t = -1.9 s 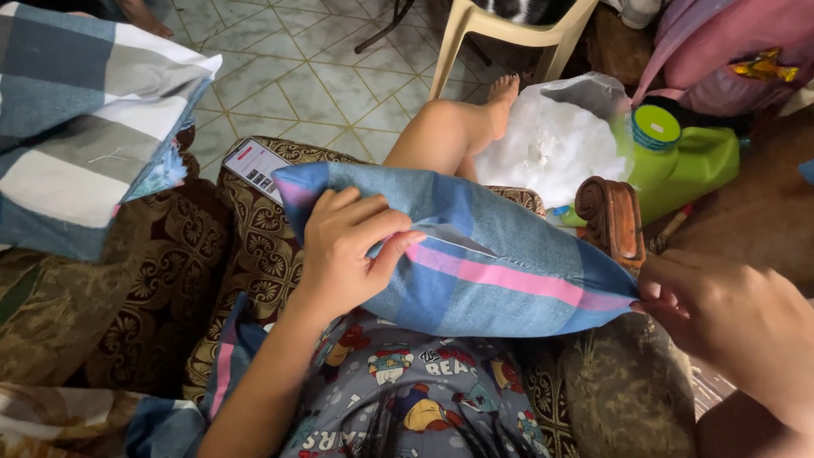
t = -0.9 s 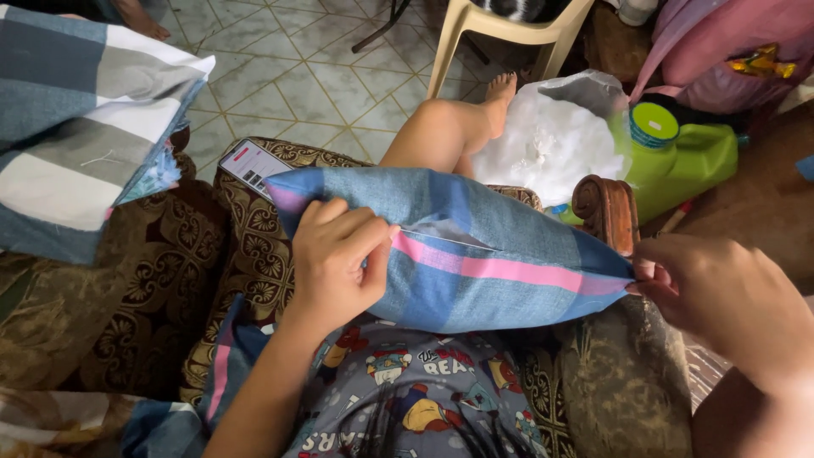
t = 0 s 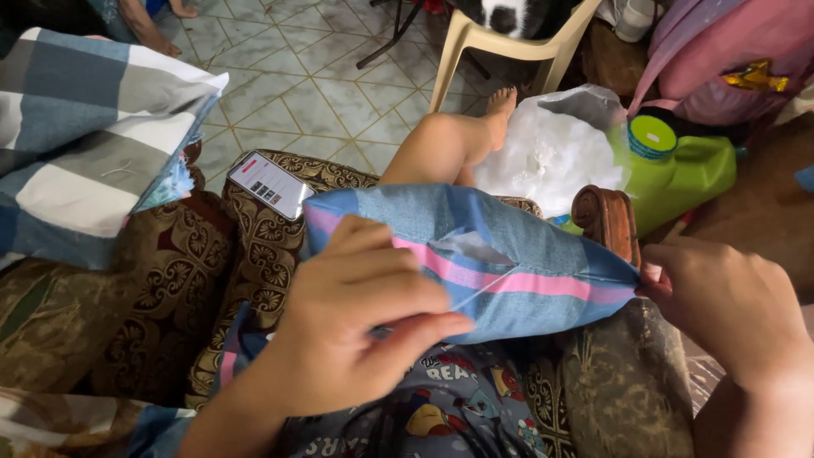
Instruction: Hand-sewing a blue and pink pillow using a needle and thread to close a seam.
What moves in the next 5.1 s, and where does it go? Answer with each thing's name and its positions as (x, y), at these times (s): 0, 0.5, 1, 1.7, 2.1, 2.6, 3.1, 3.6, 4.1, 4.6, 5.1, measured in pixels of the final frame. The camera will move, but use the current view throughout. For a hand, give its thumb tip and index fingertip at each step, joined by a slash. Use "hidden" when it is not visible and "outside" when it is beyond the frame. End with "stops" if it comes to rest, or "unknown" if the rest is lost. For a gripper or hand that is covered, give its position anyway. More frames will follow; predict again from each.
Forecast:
blue and pink pillow: (468, 260) (434, 237) (434, 237) (468, 268) (462, 269) (462, 270) (463, 270) (464, 270) (462, 271) (464, 272) (464, 262)
sewing needle with white thread: (454, 309) hidden hidden (525, 297) (526, 301) (523, 301) (518, 297) (512, 292) (507, 290) (491, 281) (506, 287)
left hand: (474, 314)/(441, 318) (741, 325)/(700, 362) (663, 297)/(761, 341) (490, 265)/(476, 274) (485, 268)/(476, 275) (483, 271)/(475, 276) (485, 270)/(472, 280) (481, 274)/(475, 284) (479, 274)/(473, 283) (477, 285)/(487, 273) (537, 299)/(543, 284)

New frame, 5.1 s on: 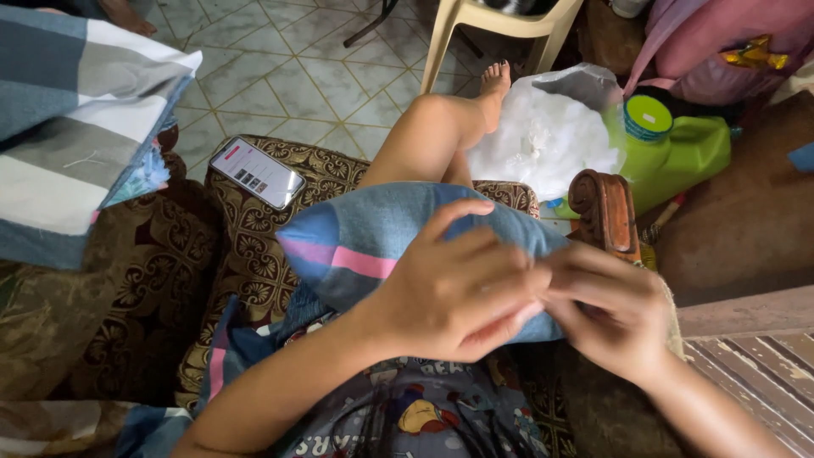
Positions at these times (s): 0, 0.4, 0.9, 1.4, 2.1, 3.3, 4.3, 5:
sewing needle with white thread: (501, 280) (514, 285) (532, 292) (510, 293) (502, 287) (502, 285) (495, 276) (484, 283)
left hand: (535, 296)/(542, 281) (514, 265)/(520, 279) (496, 268)/(471, 281) (481, 281)/(466, 289) (482, 279)/(467, 289) (481, 279)/(465, 287) (478, 274)/(482, 282) (487, 285)/(481, 292)
right hand: (536, 297)/(537, 298) (765, 337)/(758, 327) (542, 314)/(533, 304) (524, 301)/(521, 299) (518, 301)/(516, 301) (518, 295)/(513, 293) (506, 271)/(502, 269) (485, 301)/(480, 290)

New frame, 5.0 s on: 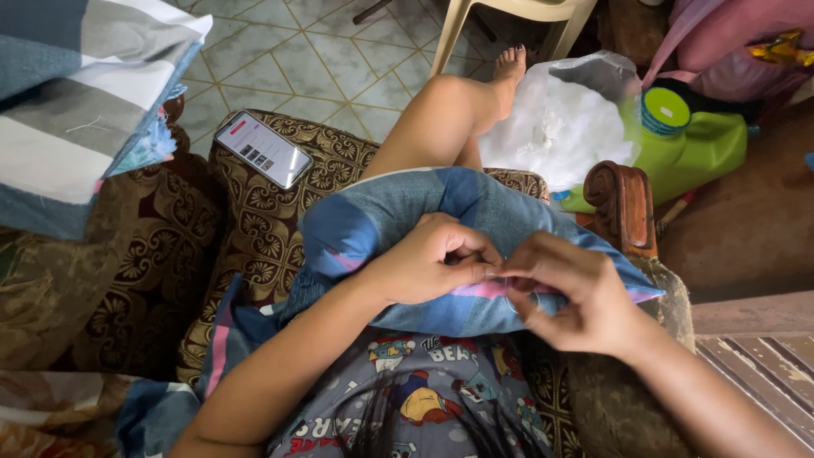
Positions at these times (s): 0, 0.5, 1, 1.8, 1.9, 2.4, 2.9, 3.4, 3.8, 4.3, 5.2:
blue and pink pillow: (473, 252) (471, 251) (474, 251) (478, 250) (478, 250) (466, 248) (458, 246) stops
sewing needle with white thread: (499, 272) (548, 289) (614, 311) (625, 273) (643, 279) (544, 261) (521, 261) (524, 261) (522, 261) (519, 259) (510, 258)
left hand: (501, 274)/(494, 282) (500, 271)/(494, 280) (498, 265)/(487, 275) (452, 238)/(483, 219) (466, 235)/(491, 231) (470, 251)/(492, 217) (453, 227)/(467, 233) (460, 234)/(474, 244) (456, 233)/(472, 245) (451, 232)/(472, 248) (440, 232)/(462, 245)
right hand: (499, 291)/(494, 279) (677, 309)/(691, 307) (754, 327)/(743, 340) (805, 249)/(723, 264) (810, 258)/(672, 294) (552, 247)/(545, 224) (532, 257)/(533, 262) (531, 264)/(540, 270) (530, 264)/(540, 271) (530, 265)/(533, 269) (528, 264)/(521, 263)

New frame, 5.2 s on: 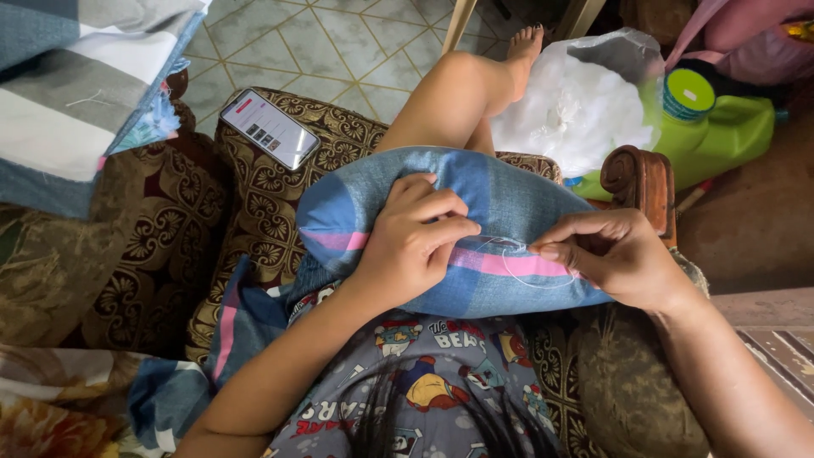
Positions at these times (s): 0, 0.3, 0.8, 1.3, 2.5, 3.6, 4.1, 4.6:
blue and pink pillow: (468, 234) (467, 234) (468, 234) (468, 234) (490, 232) (477, 232) (480, 231) (484, 232)
sewing needle with white thread: (523, 247) (522, 248) (521, 248) (520, 247) (374, 189) (432, 205) (404, 202) (371, 199)
left hand: (451, 218)/(473, 232) (455, 218)/(473, 235) (449, 221)/(471, 239) (449, 222)/(471, 241) (358, 180)/(356, 196) (431, 194)/(437, 217) (368, 174)/(362, 199) (332, 167)/(328, 205)
right hand: (541, 253)/(534, 252) (542, 253)/(535, 257) (542, 252)/(533, 255) (543, 254)/(534, 256) (563, 214)/(542, 221) (674, 258)/(670, 256) (674, 258)/(676, 254) (676, 260)/(676, 260)

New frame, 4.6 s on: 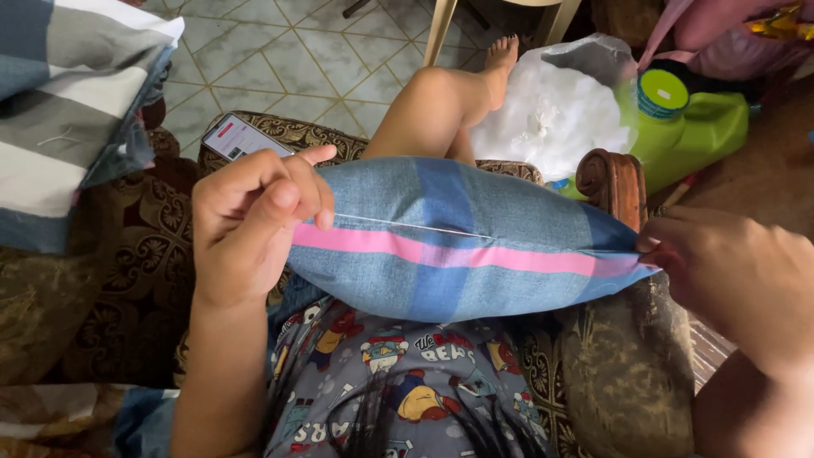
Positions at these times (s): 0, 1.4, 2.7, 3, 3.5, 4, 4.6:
blue and pink pillow: (463, 239) (460, 244) (467, 243) (458, 245) (447, 258) stops
sewing needle with white thread: (334, 215) (569, 349) (600, 323) (528, 224) (513, 288) (507, 288) (504, 283)
left hand: (292, 187)/(294, 224) (580, 409)/(602, 404) (517, 240)/(474, 260) (476, 233)/(426, 255) (470, 282)/(460, 289) (465, 277)/(458, 289) (465, 276)/(461, 287)
right hand: (652, 256)/(652, 256) (587, 391)/(577, 339) (719, 382)/(734, 385) (544, 250)/(536, 239) (528, 296)/(528, 296) (523, 297)/(523, 298) (519, 292)/(518, 294)

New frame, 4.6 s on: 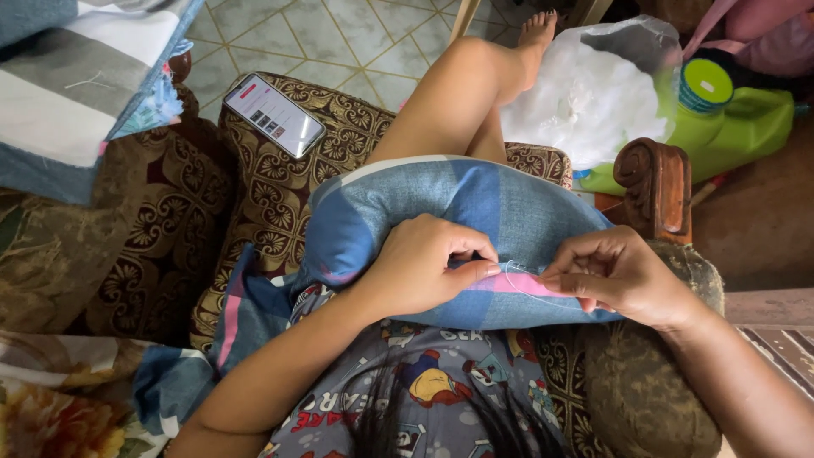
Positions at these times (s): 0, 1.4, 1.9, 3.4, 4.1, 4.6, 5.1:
blue and pink pillow: (481, 244) (489, 240) (495, 242) (498, 244) (489, 230) (488, 226) (482, 223)
sewing needle with white thread: (530, 274) (526, 263) (522, 261) (582, 398) (466, 263) (415, 242) (407, 226)
left hand: (494, 264)/(488, 274) (507, 260)/(509, 271) (513, 264)/(515, 271) (522, 306)/(533, 315) (455, 272)/(456, 291) (408, 236)/(403, 256) (371, 208)/(372, 217)
right hand: (546, 285)/(544, 286) (548, 259)/(540, 262) (520, 269)/(526, 260) outside (685, 256)/(700, 269) (671, 253)/(703, 260) (670, 249)/(699, 254)

